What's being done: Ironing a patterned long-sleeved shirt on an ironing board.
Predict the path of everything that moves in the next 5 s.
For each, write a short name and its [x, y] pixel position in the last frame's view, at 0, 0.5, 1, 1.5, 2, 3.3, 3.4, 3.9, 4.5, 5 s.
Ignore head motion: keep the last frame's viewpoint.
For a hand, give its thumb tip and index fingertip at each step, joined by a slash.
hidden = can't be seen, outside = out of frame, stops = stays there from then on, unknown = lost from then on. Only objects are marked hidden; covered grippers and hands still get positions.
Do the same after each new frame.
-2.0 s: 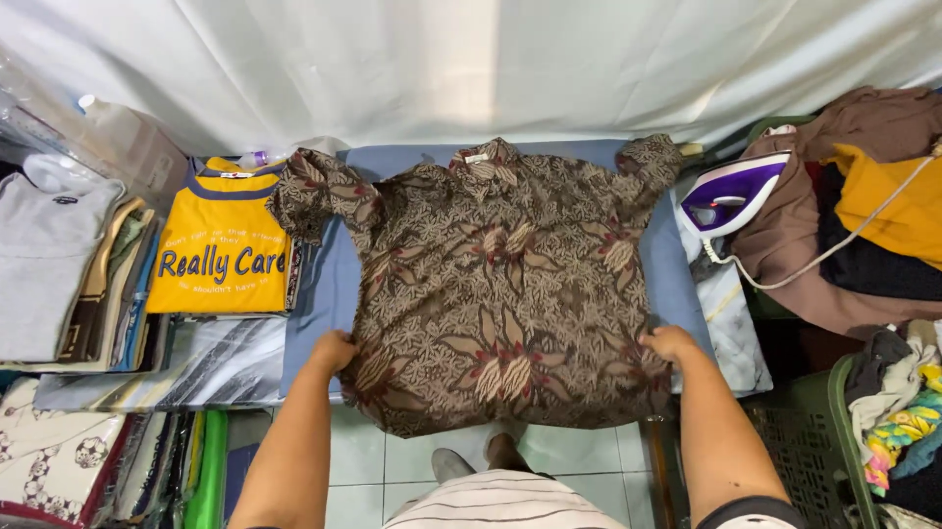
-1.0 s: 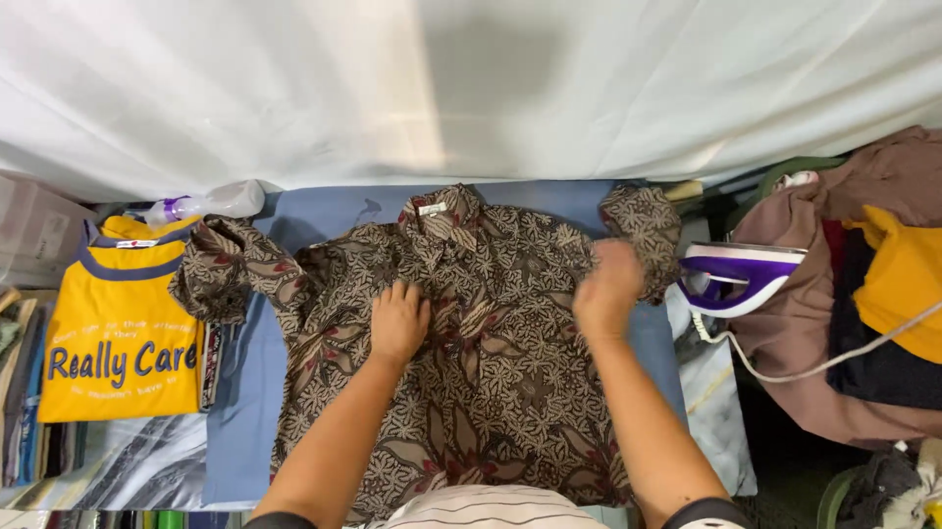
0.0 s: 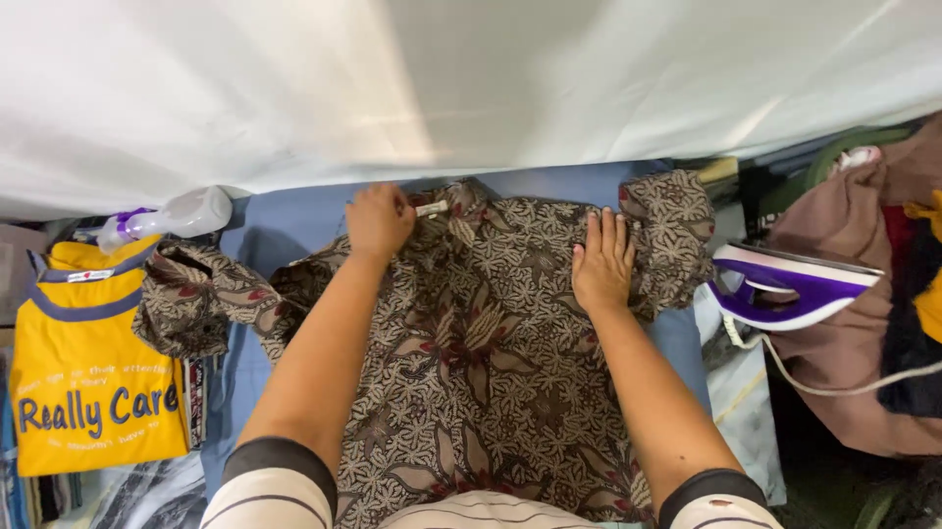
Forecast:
purple and white iron: [787, 289] [787, 289] [787, 289] [787, 289] [787, 289] [800, 302] [796, 301] [632, 501] [598, 397] [577, 313]
left hand: [408, 207]/[397, 205] [397, 185]/[392, 182] [356, 234]/[324, 210] [504, 361]/[528, 332] [519, 401]/[533, 356] [587, 427]/[599, 378] [587, 413]/[599, 367] [558, 306]/[574, 271] [491, 199]/[477, 199] [472, 200]/[464, 176]
right hand: [577, 245]/[593, 213] [575, 247]/[592, 216] [576, 246]/[592, 214] [578, 254]/[591, 220] [626, 390]/[650, 358] [777, 315]/[809, 312] [778, 316]/[794, 319] [610, 500]/[627, 467] [572, 392]/[600, 386] [555, 301]/[585, 295]

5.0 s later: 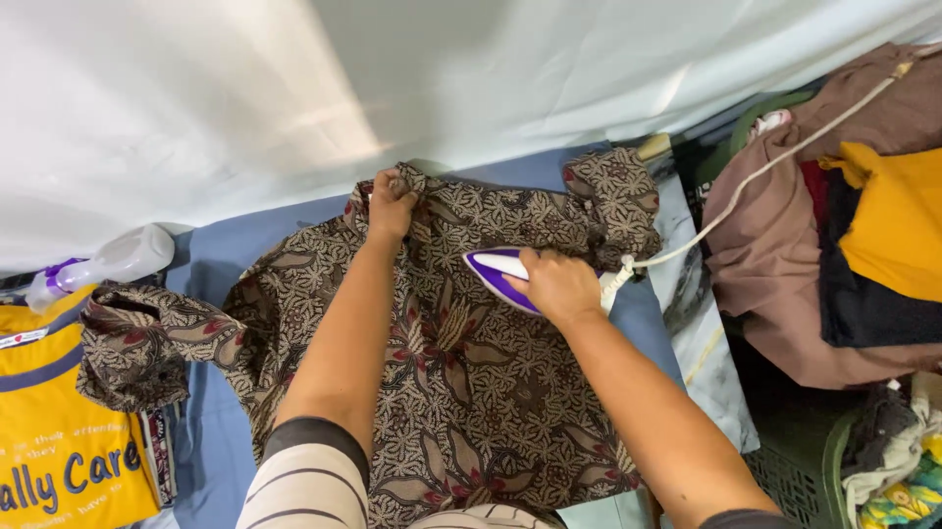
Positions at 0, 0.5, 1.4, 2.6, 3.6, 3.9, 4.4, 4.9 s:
brown patterned batik shirt: [445, 341] [445, 344] [450, 342] [450, 342] [462, 333] [468, 325] [463, 343] [474, 347]
purple and white iron: [527, 279] [502, 228] [521, 257] [512, 402] [492, 488] [439, 473] [405, 446] [399, 462]
left hand: [414, 197]/[401, 174] [408, 201]/[400, 167] [400, 282]/[401, 264] outside/[469, 480] [288, 447]/[280, 448] [294, 375]/[253, 378] [229, 376]/[177, 370] [288, 276]/[260, 246]
right hand: [505, 274]/[533, 264] [479, 224]/[508, 206] [500, 231]/[530, 229] [493, 382]/[521, 370] [466, 472]/[496, 448] [417, 451]/[449, 437] [394, 411]/[424, 407] [397, 429]/[431, 426]

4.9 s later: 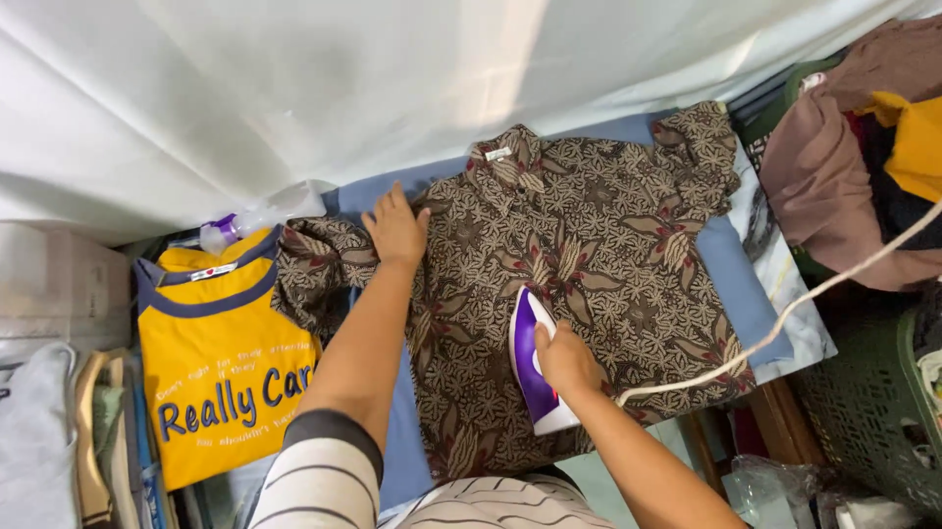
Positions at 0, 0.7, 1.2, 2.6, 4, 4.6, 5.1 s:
brown patterned batik shirt: [556, 288] [564, 293] [553, 287] [535, 276] [527, 280] [532, 273] [524, 273]
purple and white iron: [540, 360] [504, 257] [465, 199] [422, 218] [437, 313] [506, 339] [430, 305]
left hand: [424, 207]/[399, 182] [383, 204]/[382, 201] [359, 257]/[348, 243] [394, 317]/[365, 335] [344, 324]/[331, 318] [373, 295]/[371, 290] [350, 304]/[349, 300]
right hand: [540, 326]/[560, 329] [490, 234]/[514, 231] [445, 178]/[469, 170] [400, 206]/[419, 192] [420, 297]/[438, 282] [493, 325]/[515, 312] [408, 292]/[428, 274]

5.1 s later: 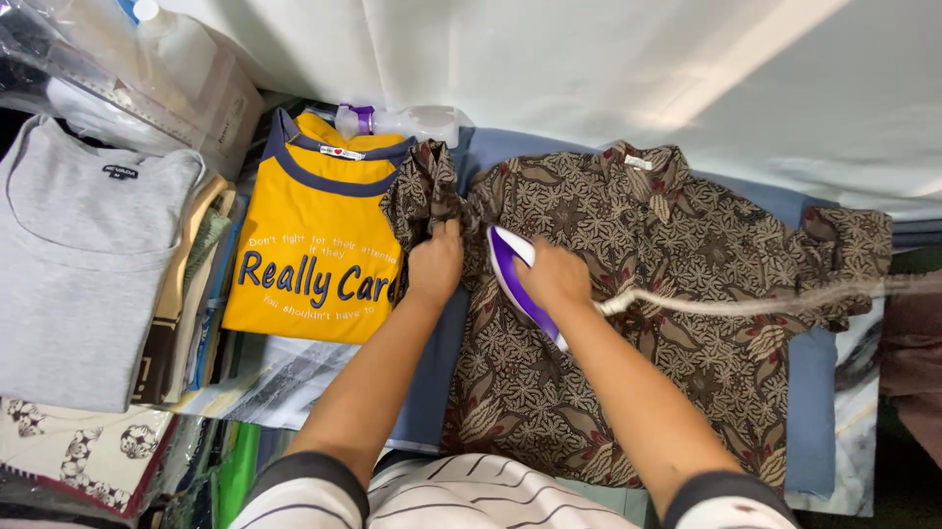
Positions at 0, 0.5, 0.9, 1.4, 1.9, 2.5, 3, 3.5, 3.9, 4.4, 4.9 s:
purple and white iron: [527, 284] [574, 369] [497, 327] [544, 365] [553, 300] [564, 199] [544, 257] [538, 227] [577, 293] [606, 213] [554, 373]
left hand: [448, 240]/[448, 236] [466, 359]/[453, 357] [462, 357]/[453, 360] [462, 361]/[452, 360] [462, 257]/[467, 223] [487, 278]/[488, 244] stops
right hand: [515, 261]/[539, 254] [567, 353]/[588, 346] [490, 318]/[508, 305] [541, 358]/[563, 346] [546, 278]/[567, 275] [566, 172]/[585, 175] [542, 235]/[562, 234] [535, 197]/[551, 205] [584, 265]/[601, 280] [616, 175]/[632, 190] [557, 346]/[578, 355]

